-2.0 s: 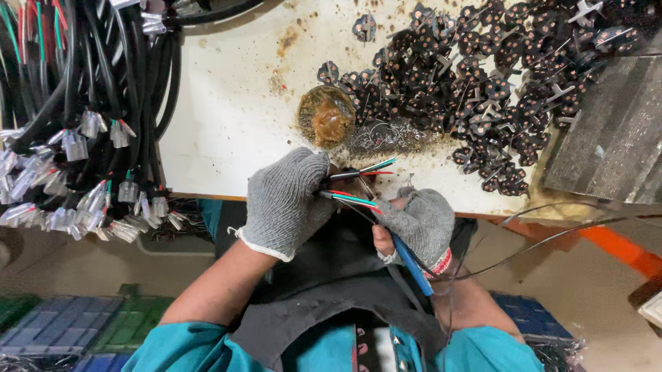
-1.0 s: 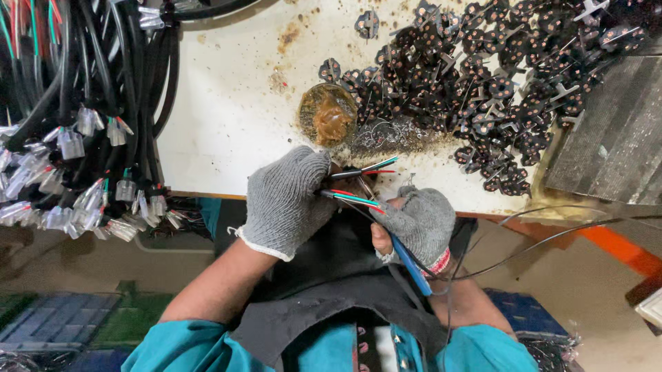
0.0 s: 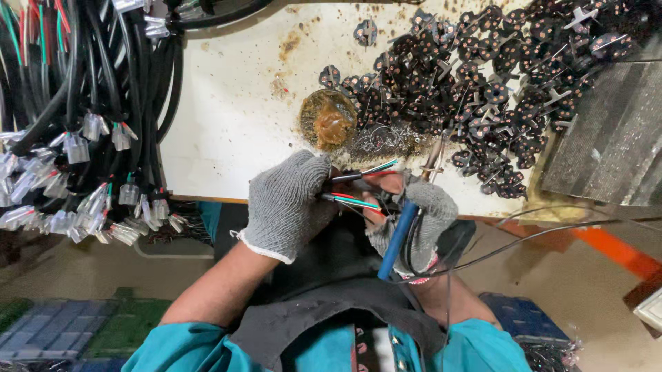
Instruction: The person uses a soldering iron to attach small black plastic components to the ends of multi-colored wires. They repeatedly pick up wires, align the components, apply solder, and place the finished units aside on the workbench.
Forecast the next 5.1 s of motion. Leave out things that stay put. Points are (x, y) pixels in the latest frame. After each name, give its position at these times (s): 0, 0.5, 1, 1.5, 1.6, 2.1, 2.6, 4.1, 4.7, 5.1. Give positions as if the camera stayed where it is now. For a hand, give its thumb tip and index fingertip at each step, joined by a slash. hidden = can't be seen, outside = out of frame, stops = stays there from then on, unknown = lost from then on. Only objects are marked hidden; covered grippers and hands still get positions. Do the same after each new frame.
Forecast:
blue-handled soldering iron: (411, 210) (406, 218) (394, 208) (396, 207) (400, 215) (419, 235) (423, 238) (439, 214) (431, 227) (403, 221)
black cables with multi-colored wire ends: (329, 187) (329, 187) (328, 186) (330, 189) (320, 198) (326, 211) (323, 222) (272, 143) (261, 205) (317, 213)
small round black plastic component: (351, 176) (351, 175) hidden hidden hidden (352, 197) (353, 189) (289, 110) (306, 164) (353, 203)
left hand: (339, 200)/(328, 178) (335, 196)/(327, 174) (342, 198)/(326, 177) (338, 205)/(328, 176) (320, 214)/(323, 187) (332, 219)/(329, 212) (343, 238)/(346, 219) (304, 140)/(283, 139) (301, 195)/(286, 191) (339, 223)/(331, 213)
right hand: (369, 209)/(401, 199) (405, 204)/(375, 184) (363, 192)/(374, 191) (366, 195)/(374, 189) (369, 203)/(380, 193) (362, 227)/(364, 219) (365, 228)/(366, 221) (386, 197)/(397, 192) (375, 211)/(384, 195) (359, 210)/(362, 192)

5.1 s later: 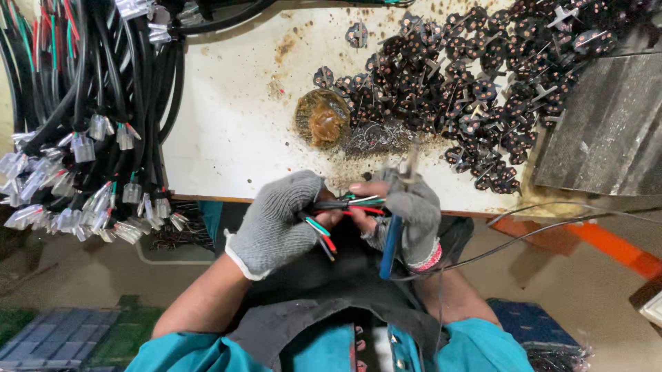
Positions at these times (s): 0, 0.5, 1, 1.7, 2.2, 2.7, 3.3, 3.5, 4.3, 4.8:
blue-handled soldering iron: (397, 215) (394, 216) (384, 212) (385, 206) (401, 222) (395, 241) (391, 239) (387, 240) (396, 241) (390, 242)
black cables with multi-colored wire ends: (313, 208) (315, 195) (318, 194) (320, 191) (322, 192) (327, 195) stops
small round black plastic component: (349, 197) (339, 181) (343, 176) stops
left hand: (334, 217)/(327, 208) (324, 206)/(321, 185) (333, 206)/(325, 182) (333, 200)/(325, 181) (334, 201)/(325, 183) stops
right hand: (354, 206)/(357, 187) (389, 208)/(372, 193) (374, 193)/(371, 188) (357, 207)/(367, 187) (370, 221)/(384, 195) (369, 235)/(375, 222) (369, 239)/(373, 223) (367, 235)/(367, 225) (376, 235)/(380, 224) (371, 232)/(373, 226)

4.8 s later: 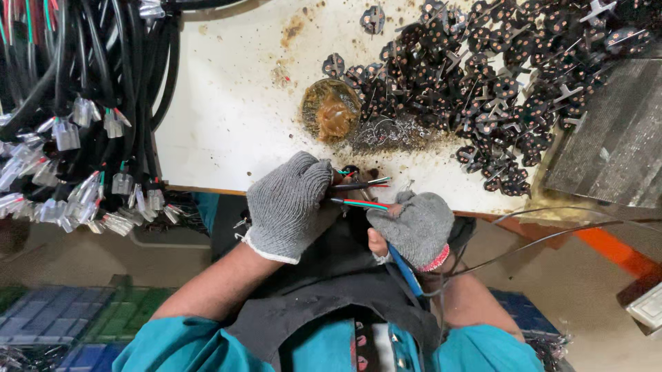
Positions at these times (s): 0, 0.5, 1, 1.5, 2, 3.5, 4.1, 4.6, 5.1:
blue-handled soldering iron: (391, 239) (388, 240) (422, 251) (429, 245) (401, 241) (486, 178) (437, 179) (417, 209) (432, 201)
small round black plastic component: hidden hidden hidden hidden hidden hidden (419, 154) (407, 159) (401, 169)
right hand: (372, 228)/(375, 221) (370, 232)/(369, 222) (394, 245)/(403, 225) (404, 245)/(410, 220) (376, 232)/(378, 219) (440, 145)/(464, 140) (404, 163)/(410, 156) (399, 197)/(401, 177) (389, 189)/(401, 178)

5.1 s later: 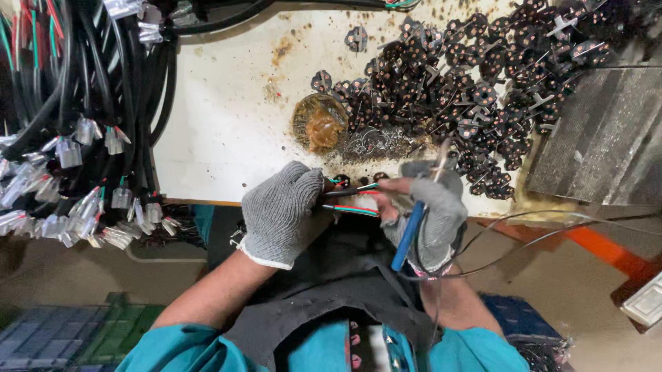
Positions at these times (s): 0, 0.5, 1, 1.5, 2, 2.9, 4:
blue-handled soldering iron: (420, 206) (415, 218) (391, 205) (412, 226) (418, 238) (428, 254) (412, 240)
black cables with multi-colored wire ends: (325, 199) (324, 199) (323, 205) (306, 224) (322, 237) (319, 233) (310, 237)
small round black plastic component: (341, 182) (341, 182) (335, 186) (328, 191) (344, 182) (345, 187) (305, 163)
left hand: (331, 211)/(322, 189) (333, 209)/(323, 188) (326, 222)/(334, 193) (315, 235)/(322, 229) (342, 250)/(342, 230) (339, 249)/(336, 242) (346, 242)/(333, 234)
right hand: (379, 196)/(390, 185) (374, 211)/(383, 173) (393, 180)/(365, 152) (359, 235)/(361, 215) (361, 242)/(368, 234) (387, 232)/(385, 223) (361, 238)/(366, 232)

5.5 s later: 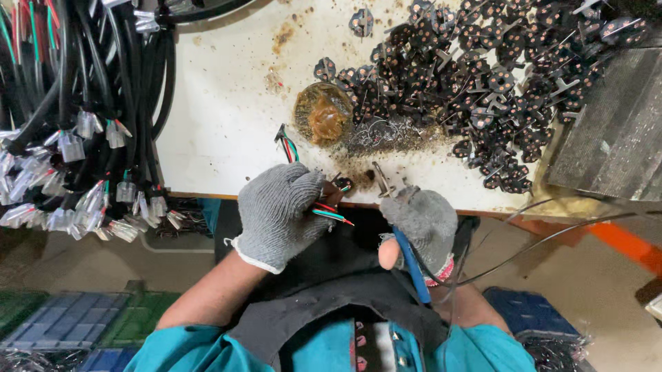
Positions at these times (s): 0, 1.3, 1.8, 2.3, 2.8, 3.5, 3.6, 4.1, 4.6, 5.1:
blue-handled soldering iron: (401, 236) (388, 243) (382, 242) (395, 240) (407, 204) (391, 202) (399, 205) (431, 231) (405, 229) (405, 223)
small round black plastic component: (280, 132) (277, 135) (276, 135) (275, 134) (277, 135) (275, 136) (275, 136) (286, 154) (289, 160) (286, 160)
left hand: (338, 195)/(323, 193) (334, 204)/(321, 193) (331, 210)/(324, 193) (338, 196)/(322, 193) (332, 206)/(326, 189) (329, 206)/(324, 189) (333, 205)/(325, 192) (310, 213)/(315, 213) (331, 207)/(327, 206) (337, 213)/(333, 211)
right hand: (379, 258)/(386, 210) (367, 222)/(381, 232) (363, 232)/(372, 239) (374, 224)/(382, 225) (372, 201)/(368, 194) (363, 188)/(356, 175) (367, 191)/(359, 178) (384, 208)/(385, 196) (355, 224)/(357, 212) (350, 219)/(355, 204)

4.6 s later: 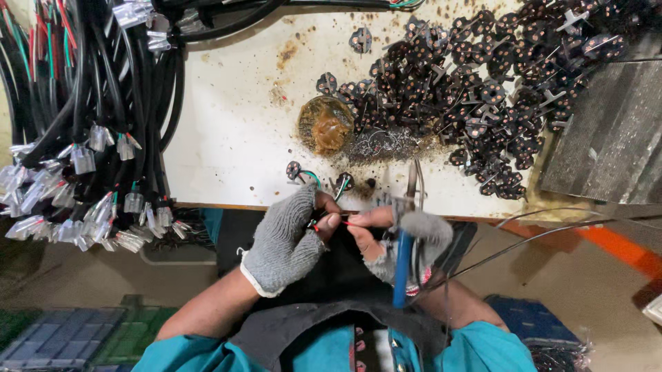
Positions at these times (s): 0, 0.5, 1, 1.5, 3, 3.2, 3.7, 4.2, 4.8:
blue-handled soldering iron: (405, 235) (406, 229) (409, 222) (426, 235) (409, 228) (406, 221) (388, 218) stops
black cables with multi-colored wire ends: (316, 220) (316, 220) (317, 223) (272, 222) (310, 240) (318, 241) (315, 210) (319, 210) (322, 211)
small round black plastic component: (294, 169) (291, 170) (292, 168) (228, 163) (317, 185) (320, 178) (267, 154) stops
small round black plastic component: (344, 181) (345, 182) (344, 181) (288, 164) (352, 217) (356, 209) (346, 189) stops
left hand: (334, 215)/(330, 213) (340, 221)/(336, 218) (334, 234)/(337, 224) (307, 200)/(291, 209) (327, 276)/(320, 263) (340, 266)/(335, 252) (334, 208)/(328, 202) (331, 215)/(331, 198) (336, 216)/(334, 195)
right hand: (358, 231)/(359, 220) (353, 226)/(357, 212) (356, 223)/(368, 212) (373, 215)/(378, 210) (389, 228)/(375, 204) (361, 212)/(363, 200) (355, 201)/(362, 188) stops

